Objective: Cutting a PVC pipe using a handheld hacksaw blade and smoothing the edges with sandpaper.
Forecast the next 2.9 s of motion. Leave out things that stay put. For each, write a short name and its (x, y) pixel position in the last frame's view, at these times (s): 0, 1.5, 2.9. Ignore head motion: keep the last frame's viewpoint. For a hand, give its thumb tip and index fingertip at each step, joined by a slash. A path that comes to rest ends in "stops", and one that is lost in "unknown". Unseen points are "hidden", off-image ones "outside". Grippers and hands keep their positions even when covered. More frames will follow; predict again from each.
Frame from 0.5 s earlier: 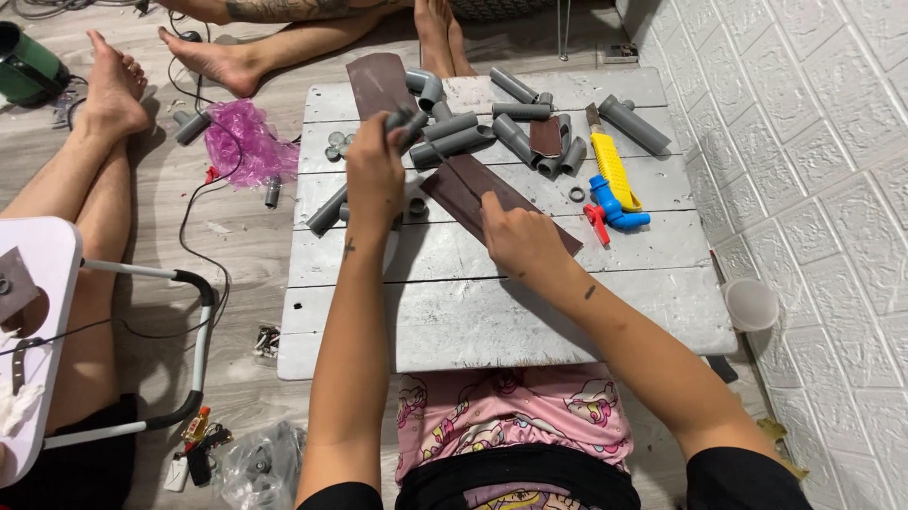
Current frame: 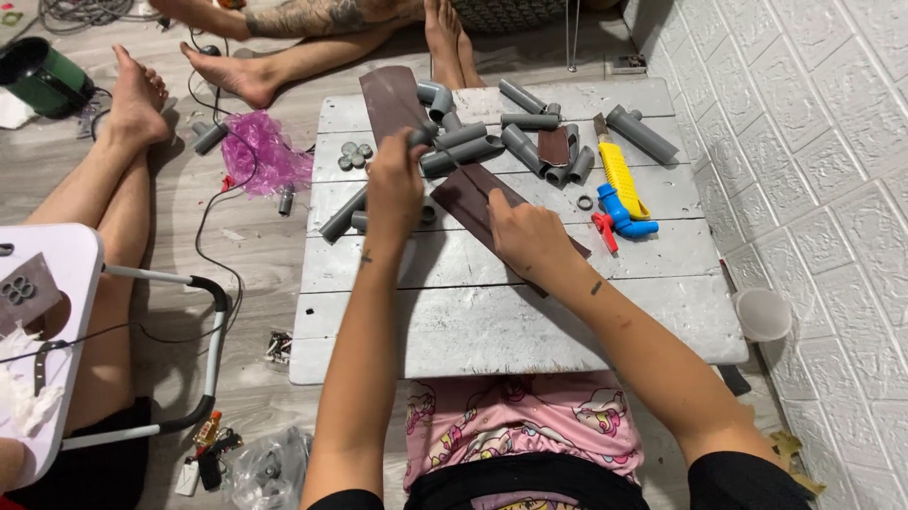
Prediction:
short gray PVC pipe piece: (420, 137) (416, 136) (399, 131)
thin hacksaw blade: (460, 170) (447, 149) (455, 179)
left hand: (425, 143)/(417, 133) (420, 138)/(412, 128) (401, 135)/(393, 131)

